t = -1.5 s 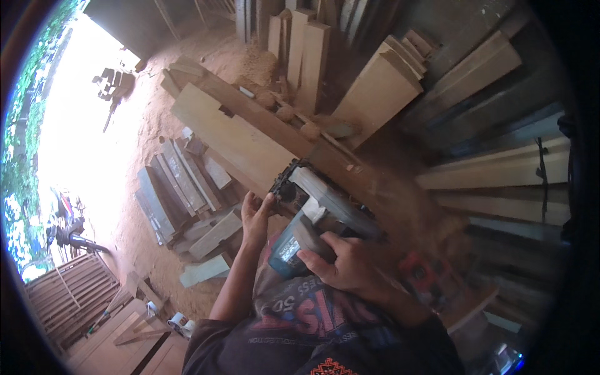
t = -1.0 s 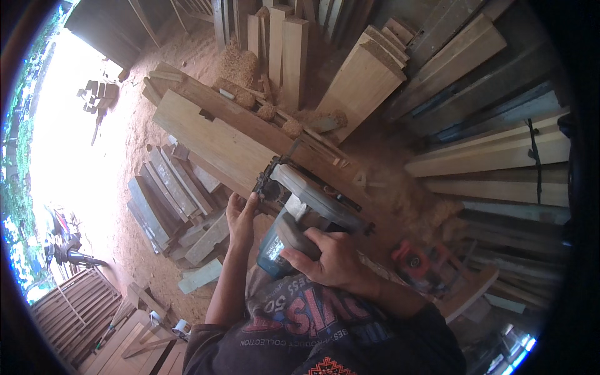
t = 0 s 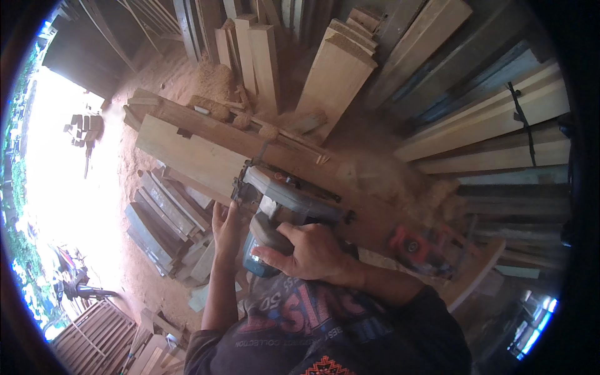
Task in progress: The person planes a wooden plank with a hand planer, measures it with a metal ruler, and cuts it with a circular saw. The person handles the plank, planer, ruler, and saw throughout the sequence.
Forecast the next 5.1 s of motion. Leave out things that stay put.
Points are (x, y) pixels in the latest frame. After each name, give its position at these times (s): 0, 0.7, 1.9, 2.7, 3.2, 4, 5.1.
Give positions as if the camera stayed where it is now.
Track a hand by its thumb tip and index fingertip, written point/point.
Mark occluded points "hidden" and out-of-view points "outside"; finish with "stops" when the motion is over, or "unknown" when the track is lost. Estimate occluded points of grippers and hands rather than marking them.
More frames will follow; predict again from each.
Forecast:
teal and silver circular saw: (279, 213) (278, 213) (279, 211) (278, 207) (277, 205) (276, 202) (272, 198)
right hand: (259, 254)/(283, 238) (262, 254)/(285, 241) (265, 249)/(287, 237) (267, 246)/(287, 234) (268, 242)/(285, 231) (268, 238)/(283, 227) (266, 229)/(281, 220)

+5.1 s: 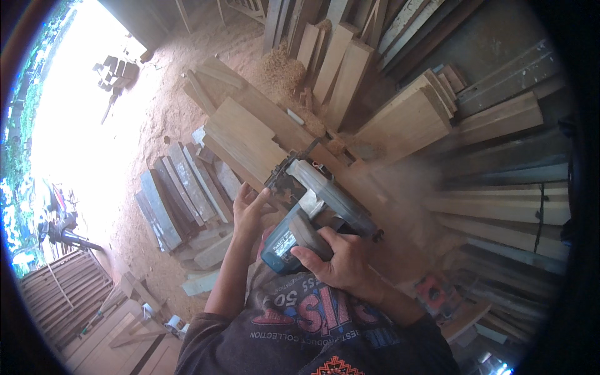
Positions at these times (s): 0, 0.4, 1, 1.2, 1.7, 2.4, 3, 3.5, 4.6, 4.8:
teal and silver circular saw: (313, 210) (311, 208) (309, 206) (308, 205) (306, 203) (303, 199) (300, 196) (297, 193) (288, 190) (287, 190)
left hand: (268, 189)/(259, 179) (266, 189)/(258, 177) (265, 185)/(257, 175) (264, 185)/(256, 175) (263, 182)/(253, 174) (262, 180)/(253, 171) (260, 178)/(253, 169) (257, 176)/(259, 174) (250, 172)/(255, 171) (249, 171)/(254, 170)
right hand: (295, 253)/(318, 245) (293, 251)/(316, 243) (292, 244)/(314, 238) (291, 243)/(313, 237) (290, 239)/(311, 232) (287, 234)/(308, 226) (285, 228)/(303, 219) (282, 224)/(303, 219) (272, 219)/(292, 213) (270, 220)/(292, 213)

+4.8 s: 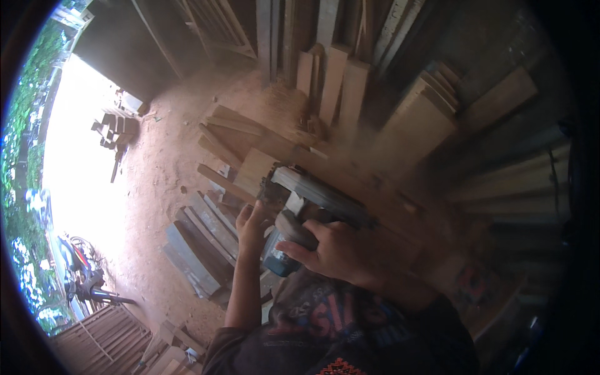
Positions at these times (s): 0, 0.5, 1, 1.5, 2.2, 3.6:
teal and silver circular saw: (300, 212) (293, 209) (288, 205) (288, 199) (284, 201) (275, 199)
left hand: (257, 201)/(264, 199) (245, 198)/(258, 201) (248, 195)/(254, 195) (247, 193)/(251, 191) (245, 196)/(249, 193) (233, 191)/(240, 192)
right hand: (281, 249)/(309, 236) (263, 249)/(294, 238) (260, 242)/(293, 232) (257, 236)/(287, 220) (253, 236)/(283, 222) (234, 234)/(267, 223)

